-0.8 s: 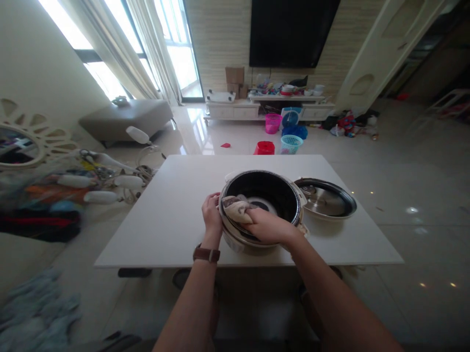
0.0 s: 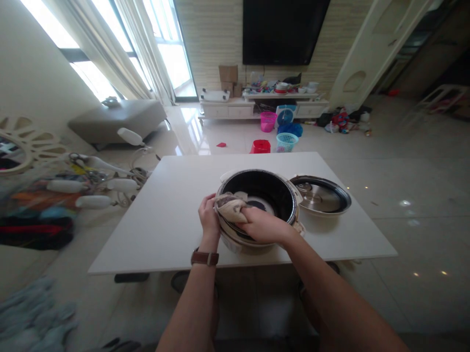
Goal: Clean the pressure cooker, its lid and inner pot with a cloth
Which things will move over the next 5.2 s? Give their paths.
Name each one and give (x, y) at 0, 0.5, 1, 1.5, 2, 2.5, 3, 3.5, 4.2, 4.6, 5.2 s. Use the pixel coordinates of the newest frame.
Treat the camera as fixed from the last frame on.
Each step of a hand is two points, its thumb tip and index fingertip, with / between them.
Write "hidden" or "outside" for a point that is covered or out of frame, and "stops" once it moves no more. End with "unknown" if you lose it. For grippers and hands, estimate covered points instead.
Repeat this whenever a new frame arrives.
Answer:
beige patterned cloth: (231, 208) (253, 199) (233, 206) (250, 208) (234, 210) (258, 201) (233, 203) (239, 214) (234, 207) (254, 211) (233, 202)
right hand: (239, 220)/(232, 217) (265, 201)/(256, 199) (232, 221)/(227, 219) (265, 212)/(260, 215) (241, 225)/(233, 224) (275, 199)/(269, 200) (232, 220)/(226, 210) (241, 235)/(242, 229) (234, 223)/(223, 215) (269, 214)/(262, 211) (234, 222)/(224, 216)

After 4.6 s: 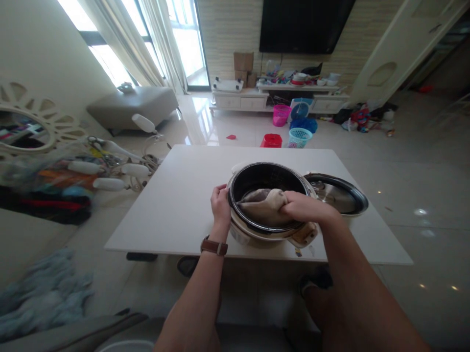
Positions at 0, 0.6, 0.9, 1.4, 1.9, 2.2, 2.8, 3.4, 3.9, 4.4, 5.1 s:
beige patterned cloth: (265, 205) (244, 194) (260, 209) (246, 192) (254, 204) (266, 195) (251, 204) (260, 191) (252, 205) (266, 186) (255, 209)
right hand: (281, 209)/(273, 206) (245, 214)/(234, 208) (273, 219)/(267, 221) (252, 202)/(242, 199) (254, 223)/(247, 219) (274, 197)/(268, 193) (252, 220)/(242, 213) (260, 194)/(253, 186) (256, 221)/(252, 221) (266, 187)/(260, 181) (269, 222)/(264, 225)

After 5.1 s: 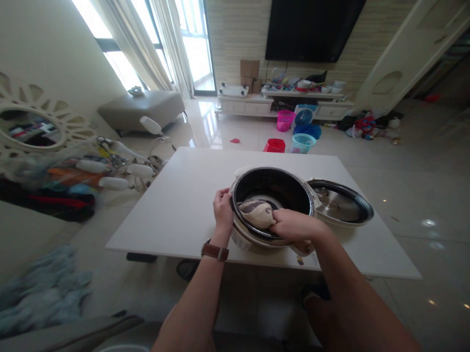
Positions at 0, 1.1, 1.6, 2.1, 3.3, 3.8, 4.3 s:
beige patterned cloth: (258, 214) (259, 214) (255, 191) hidden (246, 194) (265, 184) (285, 174)
right hand: (271, 228)/(266, 230) (271, 227)/(264, 227) (258, 200)/(249, 195) unknown

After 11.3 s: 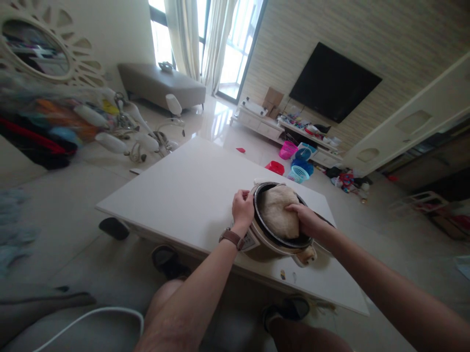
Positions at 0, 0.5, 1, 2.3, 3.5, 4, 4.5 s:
beige patterned cloth: (280, 209) (266, 205) hidden (282, 199) (317, 188) (284, 172) (267, 189)
left hand: (250, 195)/(251, 194) (250, 195)/(250, 194) (250, 195)/(251, 195) (250, 195)/(250, 195) (249, 188)/(254, 188) (241, 177)/(267, 185) (243, 181)/(258, 183)
right hand: (284, 209)/(277, 205) (265, 225)/(256, 217) unknown

